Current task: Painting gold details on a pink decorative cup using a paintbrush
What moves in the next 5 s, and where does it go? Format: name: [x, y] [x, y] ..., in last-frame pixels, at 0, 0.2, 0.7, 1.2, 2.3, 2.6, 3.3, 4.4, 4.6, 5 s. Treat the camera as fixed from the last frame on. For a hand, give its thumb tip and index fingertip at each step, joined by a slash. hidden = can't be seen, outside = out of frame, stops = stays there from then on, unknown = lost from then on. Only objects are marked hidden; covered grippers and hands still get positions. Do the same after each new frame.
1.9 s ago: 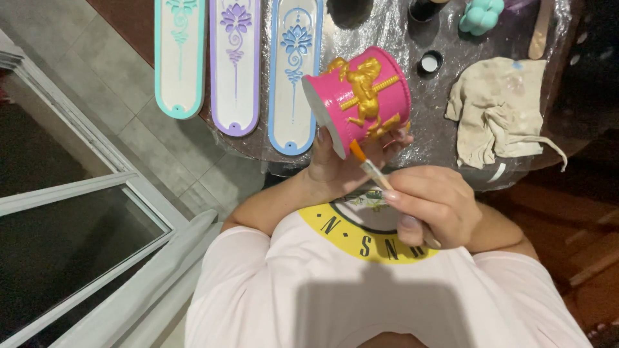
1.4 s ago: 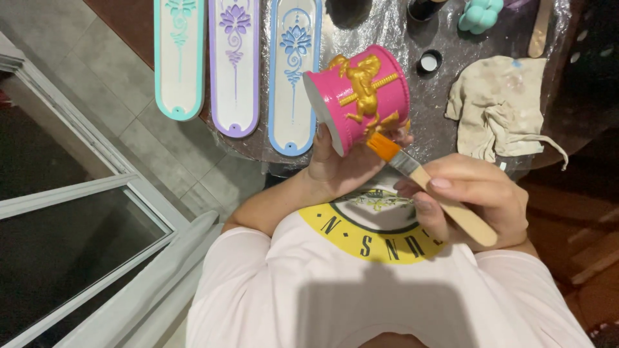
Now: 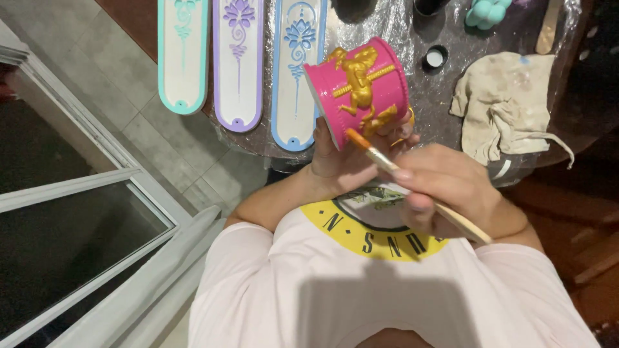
pink carousel cup with gold horses: [358, 93] [359, 94] [359, 98] [363, 107] [347, 97] [353, 101] [352, 104] [351, 104] stops
flat paintbrush with wooden handle: [416, 185] [432, 184] [425, 186] [457, 187] [404, 205] [413, 201] [435, 191] [447, 191] [458, 189] [434, 194]
left hand: [307, 127]/[394, 108] [322, 126]/[397, 106] [324, 134]/[387, 99] [332, 147]/[385, 100] [318, 134]/[403, 108] [324, 141]/[401, 109] stops
right hand: [414, 198]/[395, 175] [430, 198]/[416, 171] [420, 198]/[402, 176] [452, 198]/[428, 172] [401, 218]/[386, 196] [408, 213]/[401, 189] [427, 199]/[419, 174] [446, 197]/[428, 176] [459, 198]/[443, 175] [418, 202]/[416, 180]

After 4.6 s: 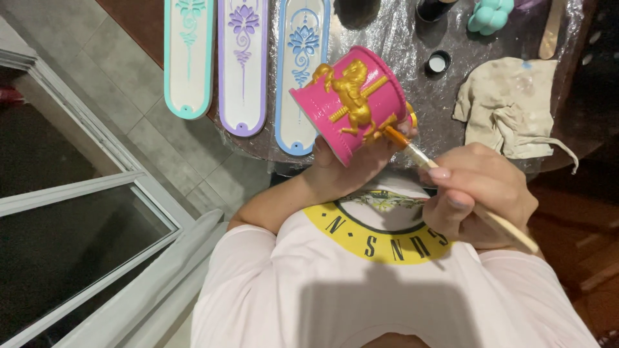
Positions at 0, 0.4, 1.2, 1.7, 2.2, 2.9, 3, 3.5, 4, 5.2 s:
pink carousel cup with gold horses: [349, 102] [347, 101] [343, 106] [343, 108] [343, 107] [343, 102] [342, 106] [344, 106] [338, 90] [324, 113]
flat paintbrush with wooden handle: [458, 189] [433, 194] [441, 184] [428, 196] [442, 181] [435, 200] [426, 200] [441, 188] [460, 164] [471, 162]
left hand: [322, 142]/[396, 110] [322, 144]/[388, 100] [323, 149]/[381, 97] [319, 147]/[379, 103] [318, 150]/[375, 103] [315, 145]/[392, 109] [312, 145]/[388, 108] [317, 144]/[388, 104] [306, 124]/[383, 106] [341, 135]/[378, 140]
right hand: [458, 198]/[442, 175] [418, 202]/[415, 180] [437, 196]/[433, 173] [423, 197]/[423, 181] [434, 189]/[432, 168] [428, 204]/[425, 187] [418, 205]/[417, 184] [434, 196]/[436, 176] [451, 173]/[456, 155] [466, 164]/[454, 143]

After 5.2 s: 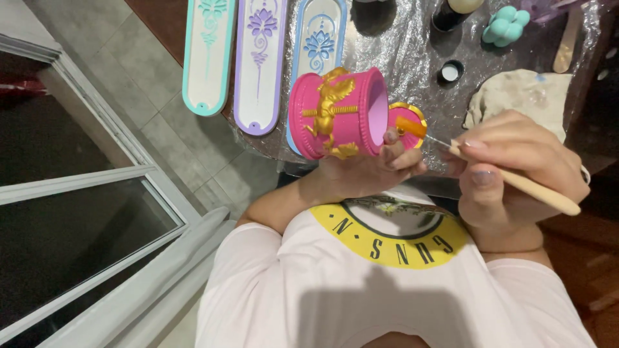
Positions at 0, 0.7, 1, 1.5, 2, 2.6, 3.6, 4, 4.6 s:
pink carousel cup with gold horses: [338, 113] [338, 115] [337, 116] [337, 118] [336, 158] [405, 174] [423, 182] [424, 173] [421, 168]
flat paintbrush with wooden handle: [484, 165] [459, 169] [442, 176] [504, 175] [476, 176] [587, 69] [493, 59] [557, 128] [583, 160]
left hand: [353, 135]/[390, 142] [339, 158]/[384, 155] [360, 128]/[380, 149] [342, 161]/[394, 126] [336, 156]/[374, 127] [377, 192]/[392, 181] [390, 193]/[402, 177] [391, 175]/[402, 166] [386, 173]/[398, 159]
right hand: [480, 166]/[468, 146] [459, 171]/[445, 154] [439, 183]/[427, 161] [504, 166]/[488, 157] [476, 171]/[456, 157] outside/[581, 57] [483, 65]/[458, 74] [483, 143]/[494, 119] [559, 149]/[560, 143]

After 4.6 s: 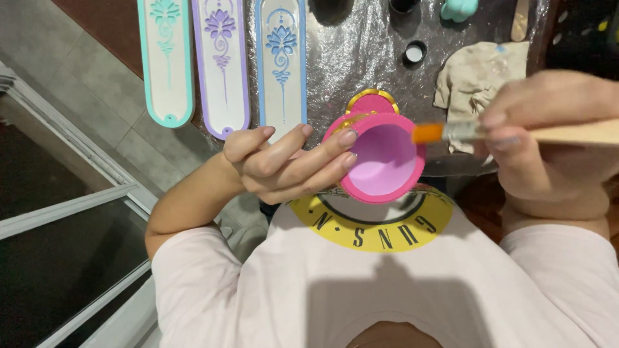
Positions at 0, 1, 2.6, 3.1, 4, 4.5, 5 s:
pink carousel cup with gold horses: [374, 158] [374, 127] [371, 135] [377, 130] [352, 116] [354, 110] [352, 122]
flat paintbrush with wooden handle: [522, 133] [469, 219] [598, 146] [527, 125] [496, 107] [490, 106] [495, 102]
left hand: [342, 167]/[351, 151] [331, 110]/[344, 124] [326, 144]/[336, 135] [370, 164]/[334, 95] [362, 142]/[327, 87] [356, 143]/[332, 86] [369, 136]/[339, 88]
right hand: [500, 125]/[501, 119] [444, 208]/[459, 195] [613, 173]/outside [526, 111]/[531, 113] [495, 93]/[495, 102] [486, 93]/[490, 101] [486, 92]/[497, 95]

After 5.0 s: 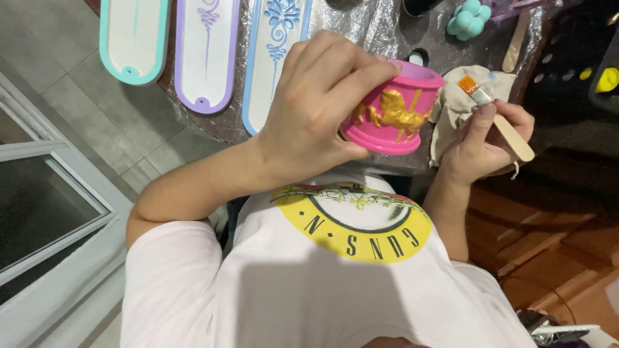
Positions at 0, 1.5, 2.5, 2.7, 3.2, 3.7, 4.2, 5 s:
pink carousel cup with gold horses: [392, 107] [380, 82] [388, 93] [389, 108] [387, 108] [384, 102] [397, 91] [401, 101]
flat paintbrush with wooden handle: [496, 118] [443, 151] [497, 167] [562, 179] [504, 176] [500, 177] [540, 181] [496, 191]
left hand: [403, 127]/[391, 67] [401, 109]/[386, 75] [410, 121]/[375, 65] [401, 140]/[377, 64] [405, 141]/[377, 64] [411, 128]/[378, 66] [376, 125]/[393, 103] [382, 132]/[389, 129]
right hand: [492, 107]/[499, 112] [430, 149]/[439, 137] [490, 156]/[504, 150] [552, 175]/[580, 168] [495, 170]/[511, 160] [485, 167]/[503, 163] [514, 172]/[533, 169] [474, 171]/[479, 173]

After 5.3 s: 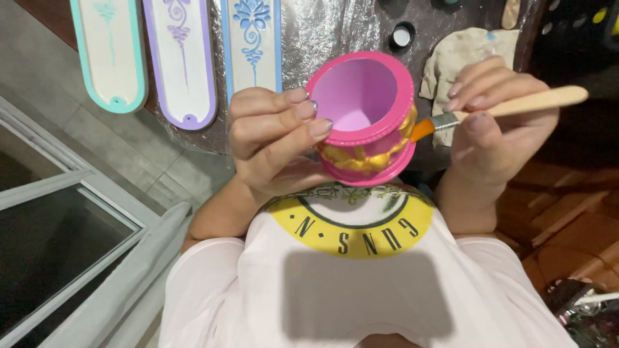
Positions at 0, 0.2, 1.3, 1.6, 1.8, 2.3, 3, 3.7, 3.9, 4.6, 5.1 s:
pink carousel cup with gold horses: [362, 118] [365, 135] [313, 60] [311, 54] [309, 56] [317, 56] [320, 63] [322, 67] stops
flat paintbrush with wooden handle: [495, 111] [457, 95] [495, 119] [482, 134] [469, 138] [434, 154] [400, 146] [416, 160] [393, 166] [395, 166] [397, 172]
left hand: [347, 168]/[322, 124] [348, 185]/[308, 119] [264, 94]/[346, 79] [262, 83]/[346, 77] [264, 80]/[346, 77] [273, 85]/[348, 78] [278, 95]/[343, 76] [283, 99]/[346, 81] [288, 102]/[349, 79] [296, 110]/[334, 73] [298, 111]/[328, 70]
right hand: [471, 111]/[474, 105] [444, 104]/[438, 99] [482, 115]/[485, 112] [467, 134]/[475, 120] [452, 139]/[460, 124] [412, 149]/[424, 135] [377, 147]/[390, 137] [391, 156]/[403, 139] [372, 161]/[381, 150] [378, 156]/[382, 150] [371, 167]/[380, 155]

